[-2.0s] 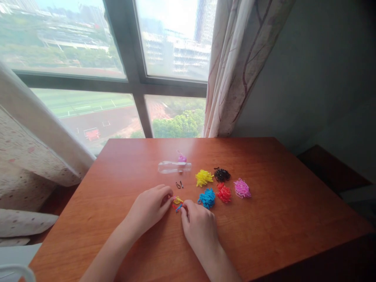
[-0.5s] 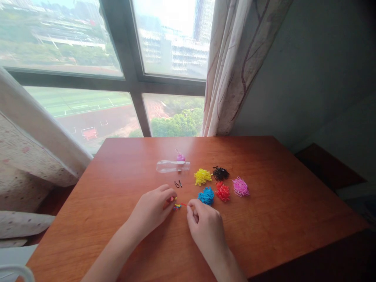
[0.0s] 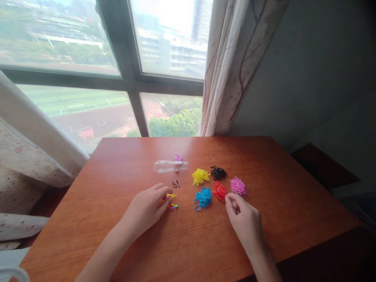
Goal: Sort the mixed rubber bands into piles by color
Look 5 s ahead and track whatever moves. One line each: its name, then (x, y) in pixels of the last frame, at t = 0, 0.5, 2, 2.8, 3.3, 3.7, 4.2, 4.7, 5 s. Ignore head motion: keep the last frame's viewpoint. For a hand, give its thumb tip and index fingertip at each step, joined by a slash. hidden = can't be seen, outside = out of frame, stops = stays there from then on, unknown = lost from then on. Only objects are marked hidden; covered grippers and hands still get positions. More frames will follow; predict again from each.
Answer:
yellow rubber band: (175, 205) (175, 205) (176, 204) (176, 202) (177, 202) (178, 195) (200, 176) hidden hidden
left hand: (170, 197)/(172, 199) (168, 197)/(170, 198) (165, 207)/(169, 210) (164, 206)/(167, 206) (173, 203)/(176, 205) (176, 196)/(179, 200) (199, 177)/(200, 179) (189, 180)/(189, 183) (165, 193)/(166, 196)
right hand: (229, 199)/(226, 201) (229, 201)/(225, 200) (181, 211)/(179, 216) (182, 209)/(179, 211) (184, 210)/(180, 211) (183, 219)/(176, 220) (183, 222)/(175, 222) (183, 220)/(176, 221) (178, 218)/(175, 218)

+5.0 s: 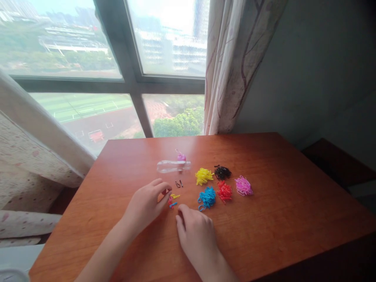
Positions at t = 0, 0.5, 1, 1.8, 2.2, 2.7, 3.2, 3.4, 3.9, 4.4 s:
red rubber band: (171, 202) (171, 202) (171, 202) (174, 204) (223, 196) (224, 198) hidden hidden hidden hidden
left hand: (168, 193)/(170, 195) (164, 201)/(167, 203) (166, 204)/(166, 209) (166, 204)/(169, 205) (168, 203)/(171, 205) (167, 203)/(171, 204) (165, 196)/(167, 197) (166, 187)/(169, 188) (173, 184)/(172, 188) (195, 178)/(196, 181)
right hand: (182, 218)/(179, 218) (177, 209)/(175, 207) (178, 207)/(176, 207) (179, 206)/(175, 207) (225, 200)/(224, 200) (227, 201)/(228, 199) (206, 210)/(203, 211) (185, 217)/(181, 225) (182, 224)/(179, 231) (182, 223)/(178, 229)

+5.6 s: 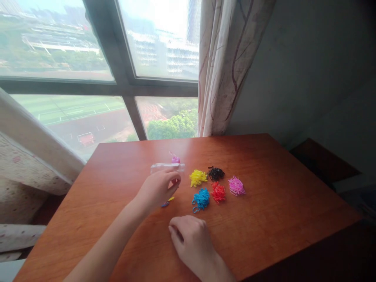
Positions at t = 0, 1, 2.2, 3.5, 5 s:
pink rubber band: (163, 202) (163, 202) (163, 202) (163, 202) (173, 209)
left hand: (177, 182)/(179, 185) (206, 173)/(204, 167) (222, 172)/(218, 170) (159, 200)/(160, 204) (168, 207)/(169, 211)
right hand: (176, 228)/(172, 233) (175, 227)/(171, 231) (177, 229)/(175, 234) (171, 209)/(167, 206) (178, 211)/(174, 212)

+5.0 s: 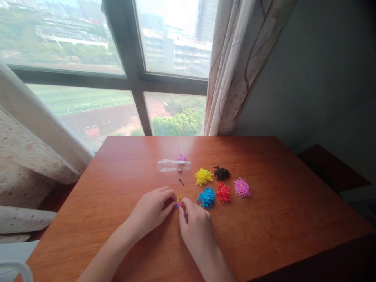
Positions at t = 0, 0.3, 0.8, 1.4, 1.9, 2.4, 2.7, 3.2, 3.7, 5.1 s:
pink rubber band: (179, 205) (179, 205) (203, 200) (248, 191) (246, 190) hidden hidden hidden hidden hidden
yellow rubber band: (180, 198) (180, 198) (180, 198) (180, 198) (180, 198) (179, 201) (181, 195) (206, 173) (206, 173) hidden
left hand: (173, 203)/(174, 206) (173, 203)/(174, 206) (172, 198)/(173, 202) (170, 197)/(172, 200) (171, 197)/(172, 200) (171, 199)/(172, 203) (175, 194)/(175, 198) (199, 173)/(199, 176) (198, 171)/(198, 175) (177, 186)/(177, 191)
right hand: (183, 207)/(179, 208) (182, 207)/(179, 209) (208, 200)/(205, 200) (250, 190)/(250, 191) (248, 191)/(247, 189) (186, 213)/(180, 210) (181, 214)/(177, 211) (184, 213)/(179, 216) stops

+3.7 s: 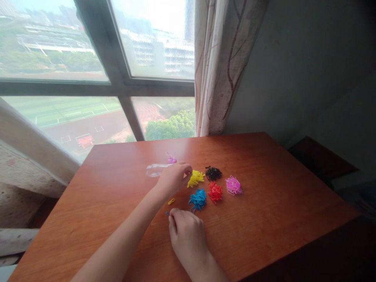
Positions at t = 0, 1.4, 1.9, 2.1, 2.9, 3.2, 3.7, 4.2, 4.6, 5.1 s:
black rubber band: hidden (171, 191) (171, 201) (170, 202) (171, 201) (171, 201) (171, 202) (171, 202) (172, 200) (226, 172)
blue rubber band: (168, 214) (169, 214) (169, 214) (169, 214) (170, 213) (180, 205) (190, 195) hidden hidden hidden
left hand: (188, 174)/(190, 177) (168, 191)/(168, 195) (165, 203)/(167, 206) (162, 206)/(166, 208) (161, 213)/(165, 216) (177, 205)/(179, 210) (182, 196)/(186, 198) (160, 203)/(164, 206) (161, 204)/(165, 208) (165, 206)/(166, 210)
right hand: (175, 218)/(170, 223) (176, 218)/(171, 221) (176, 218)/(172, 222) (177, 217)/(173, 224) (178, 217)/(171, 219) (177, 224)/(173, 232) (176, 224)/(171, 229) (179, 206)/(175, 205) (180, 204)/(177, 207) (230, 177)/(228, 177)

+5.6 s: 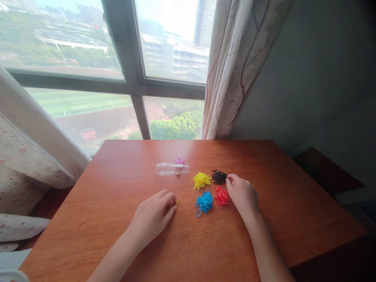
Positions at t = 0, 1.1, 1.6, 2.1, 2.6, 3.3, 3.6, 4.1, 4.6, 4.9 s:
yellow rubber band: (178, 202) (181, 200) (199, 178) (198, 177) hidden hidden hidden hidden hidden hidden
left hand: (172, 206)/(173, 209) (175, 200)/(177, 203) (195, 179)/(197, 180) (193, 180)/(196, 182) (182, 206)/(182, 212) (171, 206)/(170, 213) stops
right hand: (229, 180)/(228, 179) (189, 230)/(183, 236) (189, 231)/(182, 234) (188, 231)/(181, 235) (182, 224)/(179, 230) (169, 209)/(168, 227) (176, 220)/(173, 234) (199, 227)/(194, 217) (200, 225)/(195, 215) (204, 225)/(199, 222)

